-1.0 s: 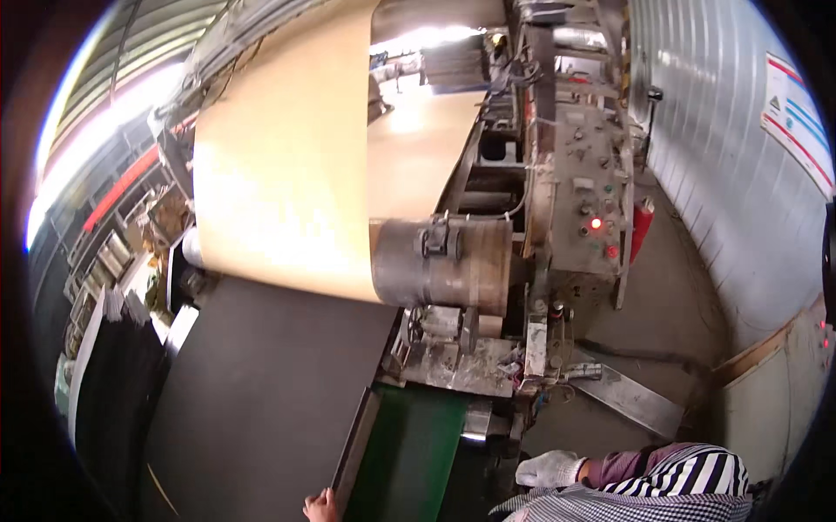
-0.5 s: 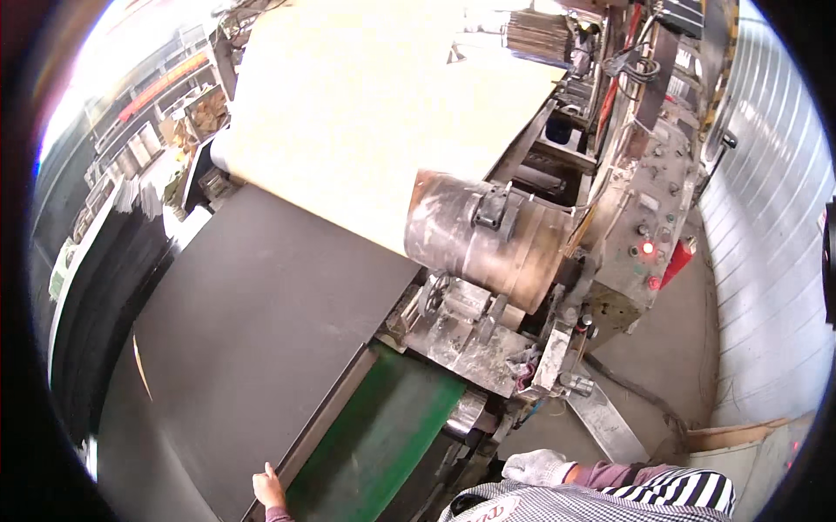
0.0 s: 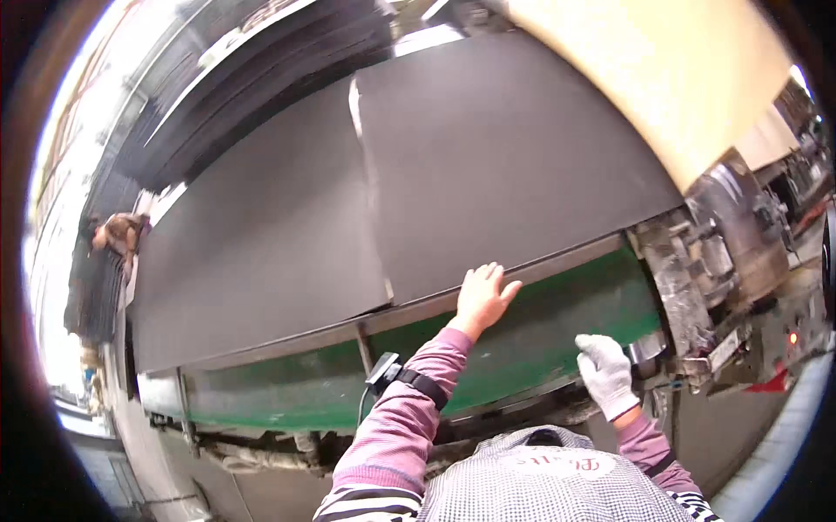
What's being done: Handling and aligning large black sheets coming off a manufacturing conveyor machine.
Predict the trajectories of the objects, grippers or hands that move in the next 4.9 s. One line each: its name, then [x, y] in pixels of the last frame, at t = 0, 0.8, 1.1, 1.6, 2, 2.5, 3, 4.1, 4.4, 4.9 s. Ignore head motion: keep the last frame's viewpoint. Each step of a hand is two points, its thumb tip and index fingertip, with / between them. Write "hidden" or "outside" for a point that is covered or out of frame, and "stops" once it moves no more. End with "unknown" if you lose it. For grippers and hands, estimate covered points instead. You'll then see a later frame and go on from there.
large black sheet: [503, 163] [573, 138] [573, 138] [573, 138] [573, 138] hidden hidden hidden hidden hidden
large black sheet: [255, 241] [317, 202] [336, 195] [419, 166] [432, 169] [428, 168] [348, 190] [366, 203] [448, 172] [495, 156]
left hand: [516, 285]/[499, 265] [329, 326]/[310, 315] [334, 322]/[325, 318] [311, 324]/[308, 323] [362, 320]/[360, 314] [462, 296]/[450, 288] [413, 298]/[407, 292] [351, 311]/[337, 320] [373, 315]/[357, 314] [391, 299]/[391, 288]
right hand: [583, 357]/[580, 343] [512, 258]/[512, 255] [548, 246]/[546, 241] [598, 216]/[596, 214] [587, 306]/[588, 289] [588, 383]/[592, 369] [595, 385]/[591, 372] [342, 186]/[335, 142] [469, 296]/[456, 277] [564, 406]/[560, 398]

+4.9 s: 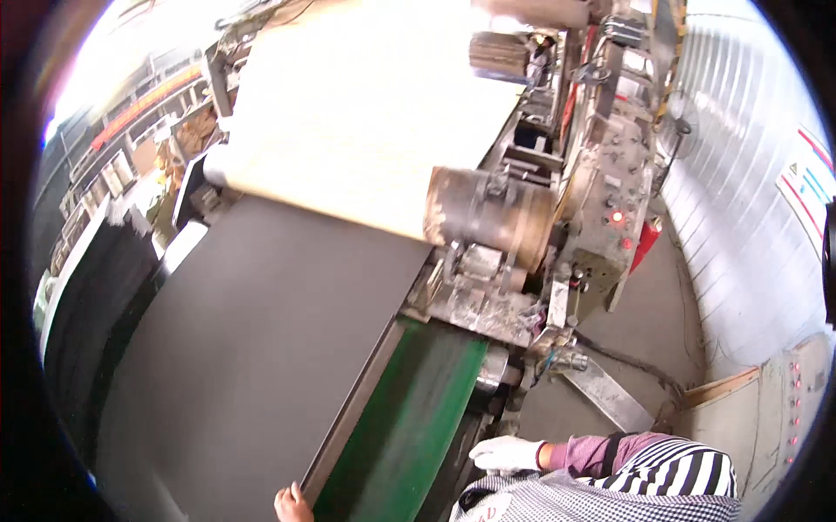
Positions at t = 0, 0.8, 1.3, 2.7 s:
large black sheet: [268, 339] [286, 302] [306, 306] [338, 247]
left hand: [294, 493]/[287, 485] [308, 463]/[300, 476] [352, 412]/[336, 427] outside
right hand: [478, 461]/[472, 457] [510, 431]/[506, 431] [544, 354]/[543, 357] [379, 315]/[375, 312]

